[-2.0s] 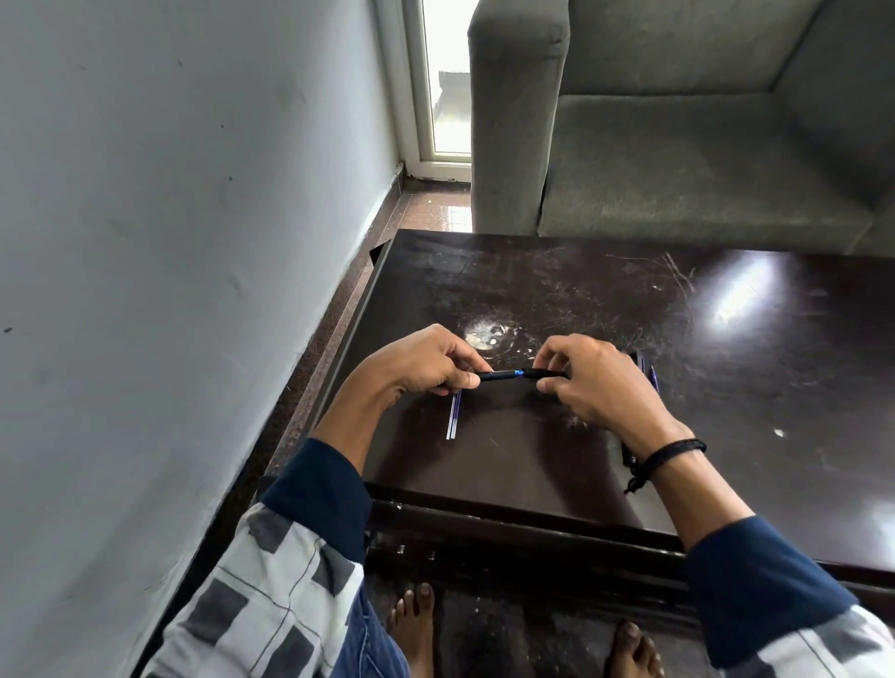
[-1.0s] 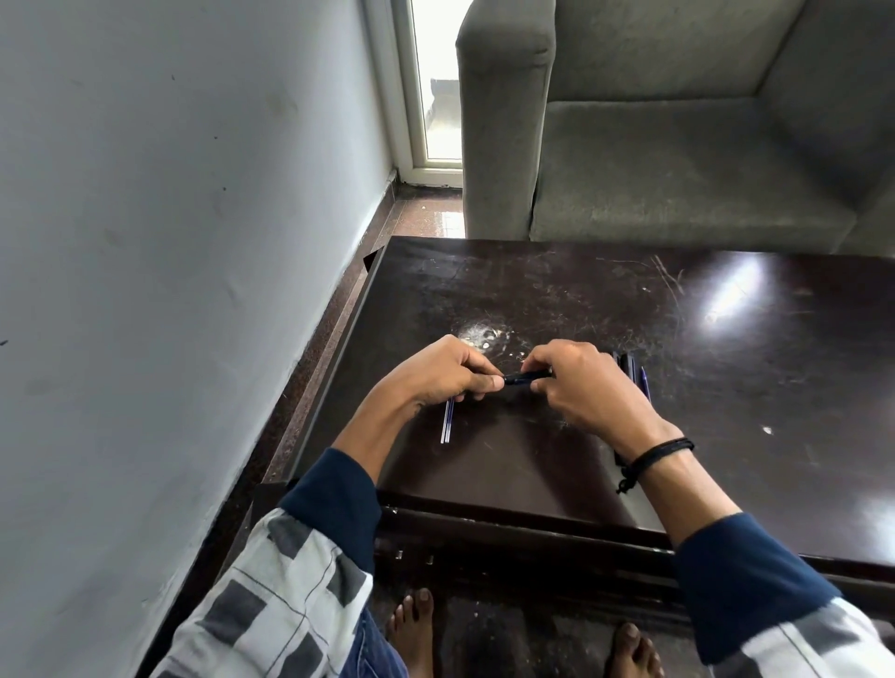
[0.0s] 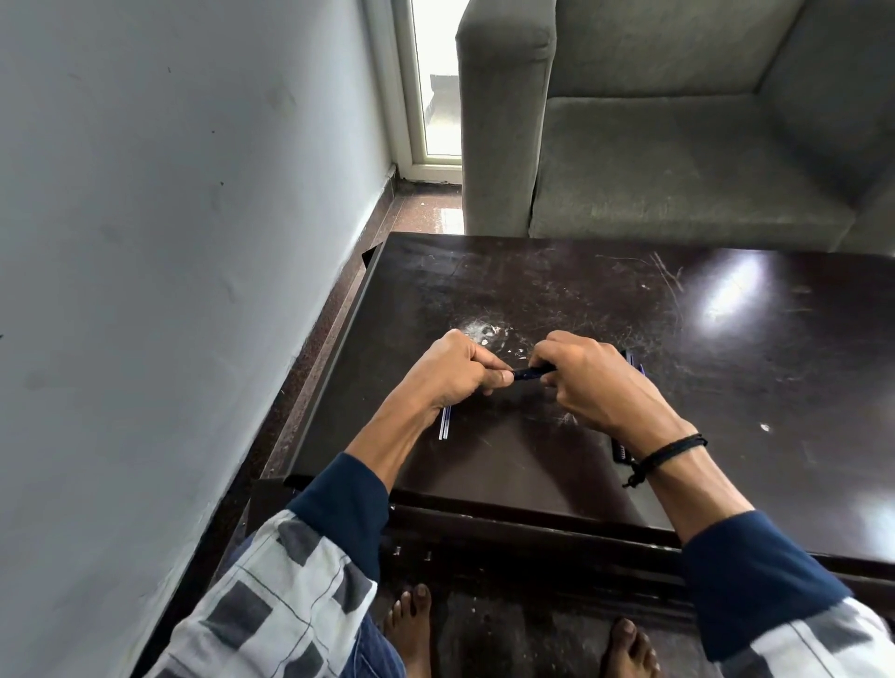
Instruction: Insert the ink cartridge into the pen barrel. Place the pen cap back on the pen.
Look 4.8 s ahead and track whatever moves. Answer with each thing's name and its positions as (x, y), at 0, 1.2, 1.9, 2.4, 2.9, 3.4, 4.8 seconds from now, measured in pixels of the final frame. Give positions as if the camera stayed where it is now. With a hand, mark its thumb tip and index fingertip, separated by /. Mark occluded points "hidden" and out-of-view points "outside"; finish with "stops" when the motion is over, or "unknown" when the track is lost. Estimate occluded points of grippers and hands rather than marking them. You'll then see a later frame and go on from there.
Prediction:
black pen: (516, 375) (517, 374) (518, 374) (530, 371) (538, 341) (536, 302) (531, 306)
black pen cap: (536, 370) (538, 371) (538, 372) (551, 370) (575, 341) (570, 302) (566, 310)
left hand: (510, 377)/(511, 376) (508, 382)/(514, 377) (508, 381)/(512, 376) (519, 377)/(519, 370) (485, 342)/(488, 333) (489, 299)/(496, 290) (496, 365)/(501, 351)
right hand: (546, 375)/(535, 369) (548, 376)/(536, 371) (547, 379)/(535, 373) (553, 379)/(545, 367) (578, 348)/(573, 335) (585, 307)/(575, 294) (618, 388)/(634, 388)

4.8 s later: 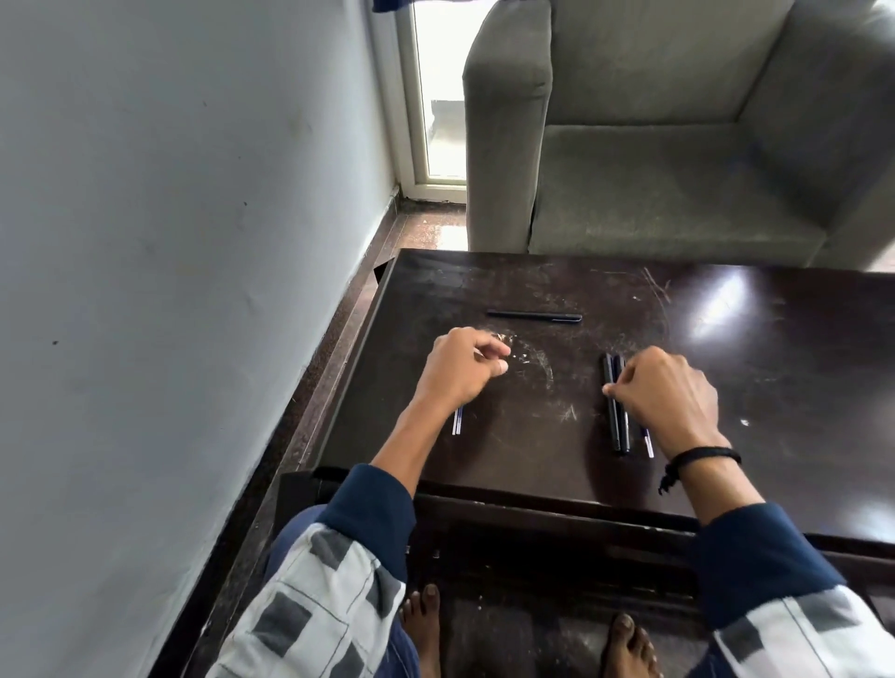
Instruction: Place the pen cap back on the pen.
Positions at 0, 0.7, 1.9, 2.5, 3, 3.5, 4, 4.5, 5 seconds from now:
black pen barrel: (611, 405) (574, 398) (539, 361) (539, 365) (588, 369) (576, 377) (535, 353) (504, 350) (506, 353)
black pen cap: (607, 368) (560, 376) (506, 351) (513, 358) (515, 379) (513, 401) stops
blue-tipped pen grip section: hidden hidden hidden hidden (565, 339) (579, 329) (573, 340) (546, 358) (544, 361)
left hand: (503, 367)/(507, 354) (516, 364)/(518, 356) (528, 357)/(528, 357) (524, 356)/(523, 358) (531, 385)/(519, 353) (538, 360)/(523, 367) (536, 365)/(536, 368) (531, 352)/(532, 343) (524, 352)/(529, 349)
right hand: (612, 388)/(626, 388) (582, 406)/(581, 389) (531, 368)/(542, 367) (528, 373)/(548, 379) (568, 345)/(576, 366) (570, 335)/(570, 353) (564, 329)/(563, 343) (539, 348)/(535, 369) (541, 348)/(538, 382)

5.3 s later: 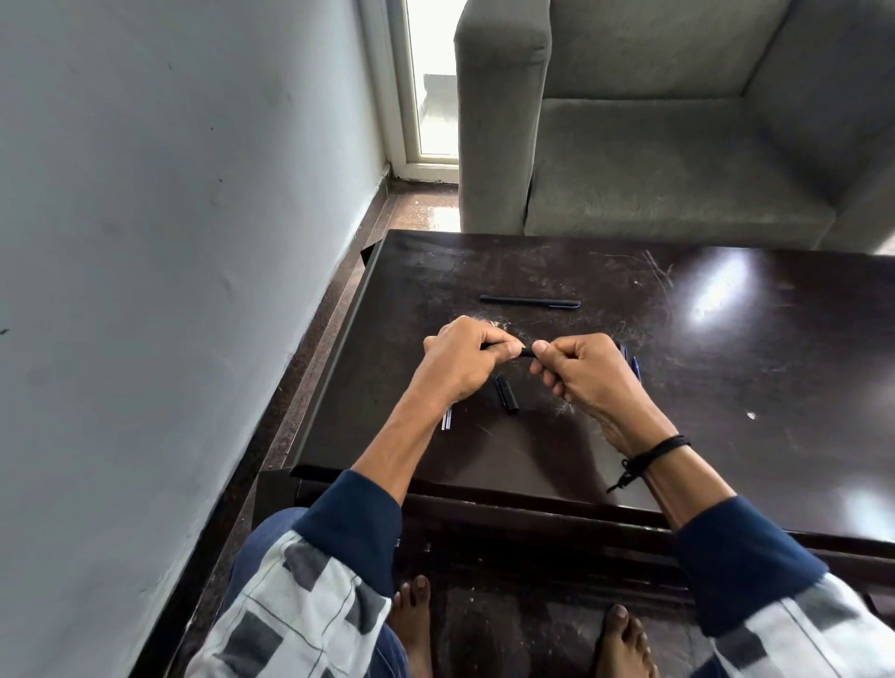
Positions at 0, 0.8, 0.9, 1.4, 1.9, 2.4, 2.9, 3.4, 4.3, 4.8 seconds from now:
right hand: (534, 341)/(532, 373) (533, 348)/(534, 363) (533, 355)/(534, 360) (532, 358)/(533, 358) (529, 353)/(532, 353) (528, 347)/(532, 352) (532, 344)/(533, 353) stops

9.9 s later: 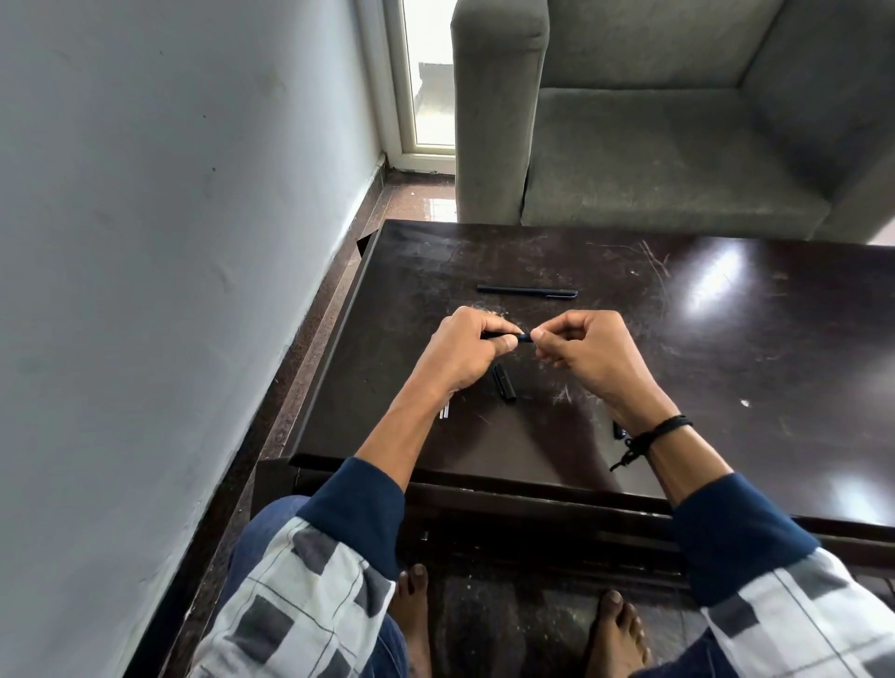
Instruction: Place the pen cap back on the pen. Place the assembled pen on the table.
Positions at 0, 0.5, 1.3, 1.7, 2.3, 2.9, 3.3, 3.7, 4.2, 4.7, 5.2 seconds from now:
black pen barrel: (492, 334) (491, 334) (492, 334) (493, 334) (493, 333) (491, 330) (488, 329) (477, 312) (484, 317) (505, 332) (506, 332)
blue-tipped pen grip section: (538, 337) (538, 337) (538, 337) (539, 337) (546, 336) (559, 329) (577, 320) (571, 347) (536, 377) (535, 388) (535, 388)
blue ink cartridge: hidden hidden hidden hidden hidden (527, 329) (533, 326) (510, 299) (512, 301) (531, 322) (552, 314)
left hand: (512, 340)/(521, 330) (511, 340)/(521, 331) (512, 340)/(521, 331) (512, 340)/(522, 331) (513, 340)/(524, 331) (517, 335)/(531, 328) (512, 332)/(533, 325) (487, 315)/(508, 306) (491, 318)/(511, 307) (522, 330)/(541, 321) (520, 331)/(540, 322)
right hand: (533, 332)/(535, 340) (529, 332)/(531, 335) (534, 333)/(536, 338) (533, 335)/(536, 337) (530, 334)/(533, 337) (538, 333)/(540, 329) (563, 319)/(565, 313) (575, 337)/(587, 314) (526, 385)/(543, 352) (547, 311)/(549, 322) (551, 309)/(553, 318)

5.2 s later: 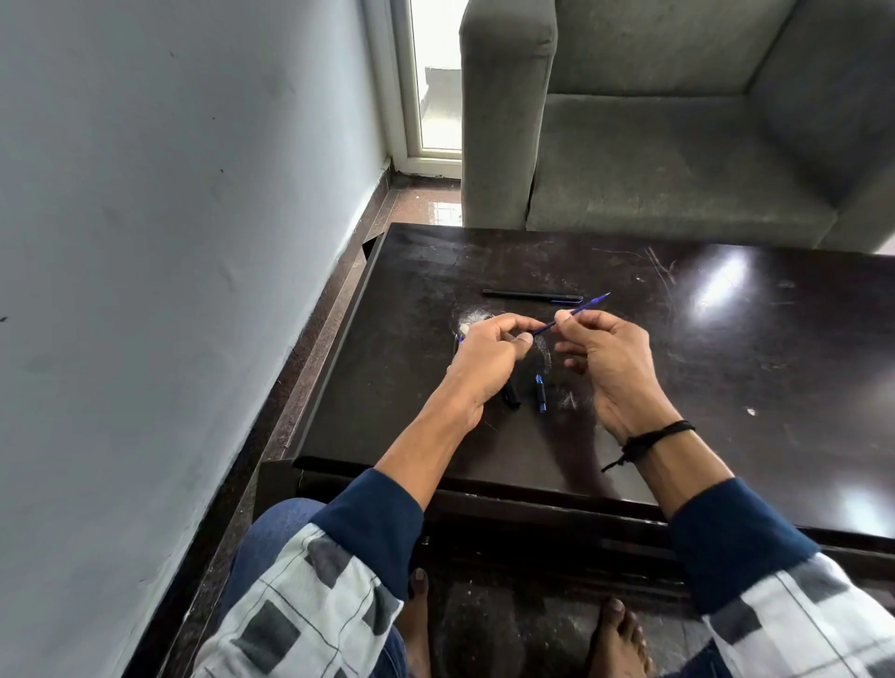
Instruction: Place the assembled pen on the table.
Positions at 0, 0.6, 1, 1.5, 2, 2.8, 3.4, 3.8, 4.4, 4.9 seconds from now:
black pen barrel: (512, 337) (506, 335) (511, 336) (486, 313) (444, 312) (451, 316) (481, 335) (489, 335) (490, 345) (489, 344)
blue ink cartridge: (562, 320) (663, 346) (659, 397) (637, 392) (637, 392) (637, 392) (637, 392) (637, 392) (637, 392) hidden
blue ink cartridge: (453, 410) (453, 410) (453, 410) (453, 410) (445, 378) (463, 388) (543, 313) (542, 321) (528, 333) (523, 339)
left hand: (525, 336)/(546, 327) (519, 338)/(541, 327) (510, 333)/(530, 329) (495, 317)/(513, 311) (442, 316)/(462, 310) (453, 320)/(471, 313) (474, 348)/(493, 339) (489, 349)/(501, 339) (492, 355)/(506, 346) (492, 358)/(505, 347)
right hand: (557, 314)/(559, 323) (645, 331)/(658, 340) (642, 385)/(670, 386) (644, 356)/(635, 358) (458, 396)/(442, 395) (473, 398)/(458, 401) (530, 327)/(527, 324) (526, 333)/(522, 328) (551, 334)/(532, 324) (558, 336)/(542, 332)

